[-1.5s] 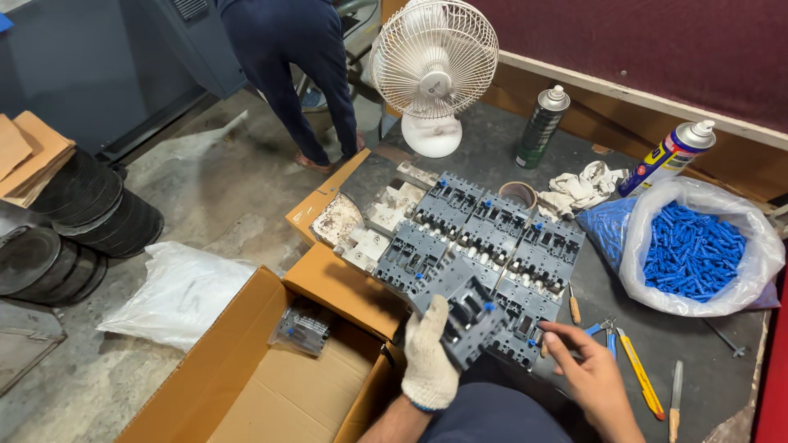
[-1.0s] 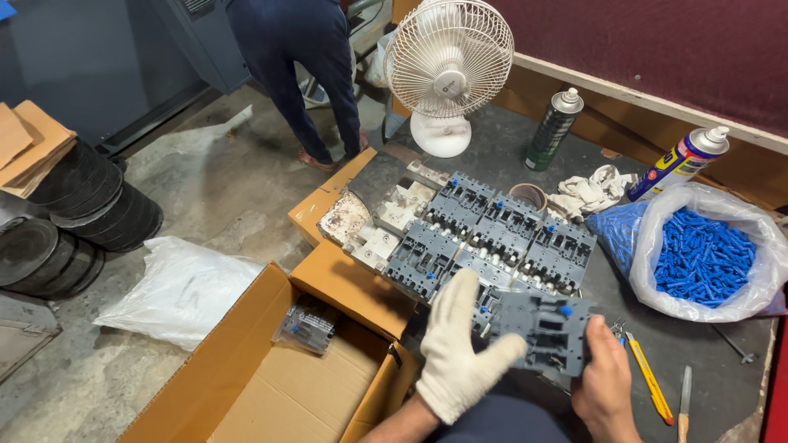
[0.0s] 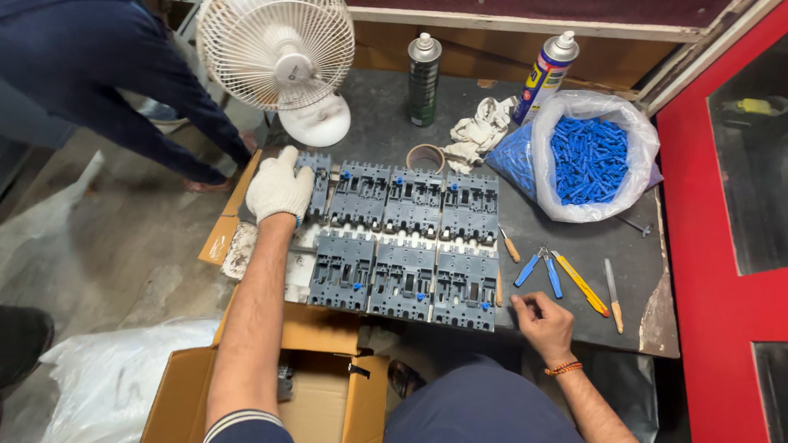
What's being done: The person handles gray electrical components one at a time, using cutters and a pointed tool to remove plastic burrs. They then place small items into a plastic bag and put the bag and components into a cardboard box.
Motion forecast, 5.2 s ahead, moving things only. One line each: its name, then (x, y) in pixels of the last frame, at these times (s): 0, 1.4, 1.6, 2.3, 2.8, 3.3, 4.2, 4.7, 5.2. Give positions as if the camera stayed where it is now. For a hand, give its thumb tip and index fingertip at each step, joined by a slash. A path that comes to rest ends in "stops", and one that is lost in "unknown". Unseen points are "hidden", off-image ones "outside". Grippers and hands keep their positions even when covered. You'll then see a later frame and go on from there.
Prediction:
gray electrical component: (341, 272) (341, 272) (341, 272) (353, 271) (432, 310) (438, 255) stops
small clear plastic bag: hidden hidden hidden hidden hidden hidden hidden (422, 361) (336, 411)
left hand: (308, 170)/(297, 161) (354, 173)/(346, 153) (346, 179)/(342, 154) (334, 224)/(325, 232) (428, 243)/(404, 230) (482, 222)/(431, 211) (420, 366)/(418, 372) (393, 393)/(389, 380) (319, 410)/(330, 396)
right hand: (516, 297)/(525, 302) (509, 301)/(522, 309) (510, 302)/(523, 311) (515, 305)/(527, 312) (511, 355)/(515, 361) (505, 332)/(510, 323) (513, 319)/(515, 314) (446, 362)/(442, 368) (349, 413)/(349, 386)

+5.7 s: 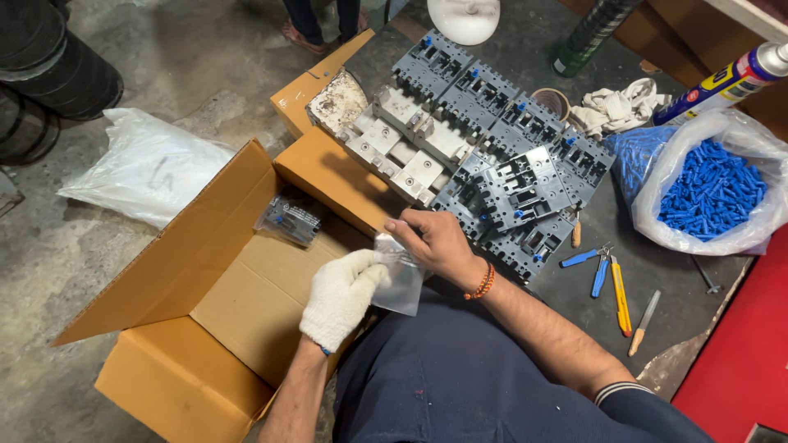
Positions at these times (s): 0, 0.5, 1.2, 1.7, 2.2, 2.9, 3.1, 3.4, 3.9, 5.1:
gray electrical component: (523, 190) (523, 190) (523, 190) (530, 182) (526, 195) (388, 260) (411, 257) (403, 236) (389, 239) (344, 243)
small clear plastic bag: (398, 274) (383, 271) (370, 257) (350, 266) (352, 260) (339, 229) (347, 230) (380, 229) (387, 234) (343, 241)
left hand: (383, 268)/(389, 265) (385, 258)/(380, 286) (352, 241)/(353, 239) (326, 250)/(324, 242) (330, 245)/(329, 238) (344, 241)/(342, 244) (371, 239)/(369, 246) (394, 241)/(391, 238) (385, 271)/(387, 268) (336, 252)/(336, 270)
right hand: (388, 226)/(407, 233) (381, 223)/(391, 211) (385, 258)/(391, 248) (537, 172)/(580, 128) (540, 188)/(552, 151) (419, 285)/(397, 253) (417, 251)/(421, 218) (416, 241)/(423, 193) (415, 261)/(407, 231) (451, 277)/(446, 261)

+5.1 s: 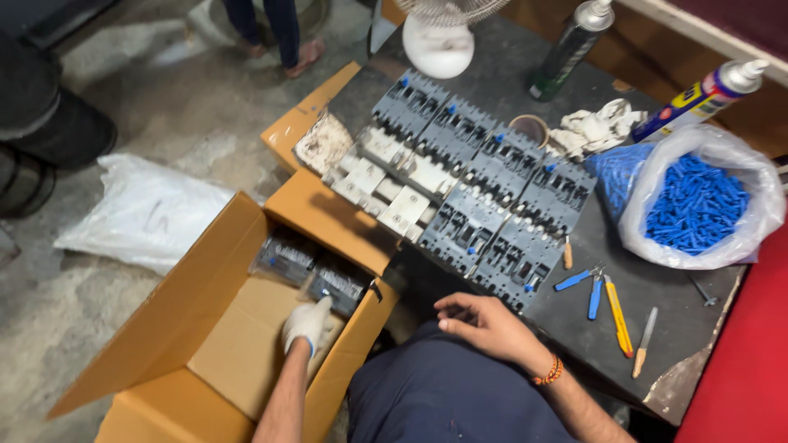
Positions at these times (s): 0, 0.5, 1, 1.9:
gray electrical component: (336, 289) (351, 297) (351, 297) hidden
small clear plastic bag: (335, 288) (350, 297) (350, 297) hidden
left hand: (329, 299)/(329, 317) (395, 302)/(392, 297) (502, 333)/(490, 321) outside
right hand: (443, 325)/(437, 308) (445, 357)/(435, 333) (530, 351)/(525, 323) unknown

